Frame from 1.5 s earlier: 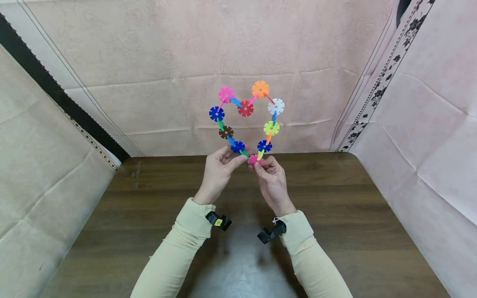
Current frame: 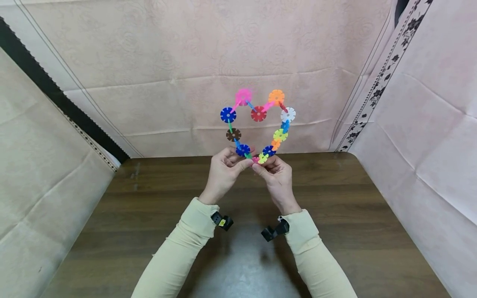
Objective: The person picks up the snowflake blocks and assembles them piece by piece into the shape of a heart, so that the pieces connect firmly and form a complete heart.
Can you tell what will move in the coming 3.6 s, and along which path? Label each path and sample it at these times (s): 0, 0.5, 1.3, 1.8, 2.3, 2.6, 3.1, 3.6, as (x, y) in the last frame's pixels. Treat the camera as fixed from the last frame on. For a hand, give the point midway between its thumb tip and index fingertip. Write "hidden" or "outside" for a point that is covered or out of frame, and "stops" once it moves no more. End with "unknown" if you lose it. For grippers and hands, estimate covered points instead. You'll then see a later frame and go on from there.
colorful snowflake block heart: (258, 126) (258, 127) (246, 128) (243, 133) (249, 134) (262, 128) (256, 131) (259, 149)
left hand: (249, 156) (251, 156) (249, 156) (249, 157) (254, 158) (253, 153) (240, 143) (241, 154)
right hand: (254, 164) (257, 165) (259, 165) (260, 167) (263, 169) (262, 165) (263, 166) (278, 152)

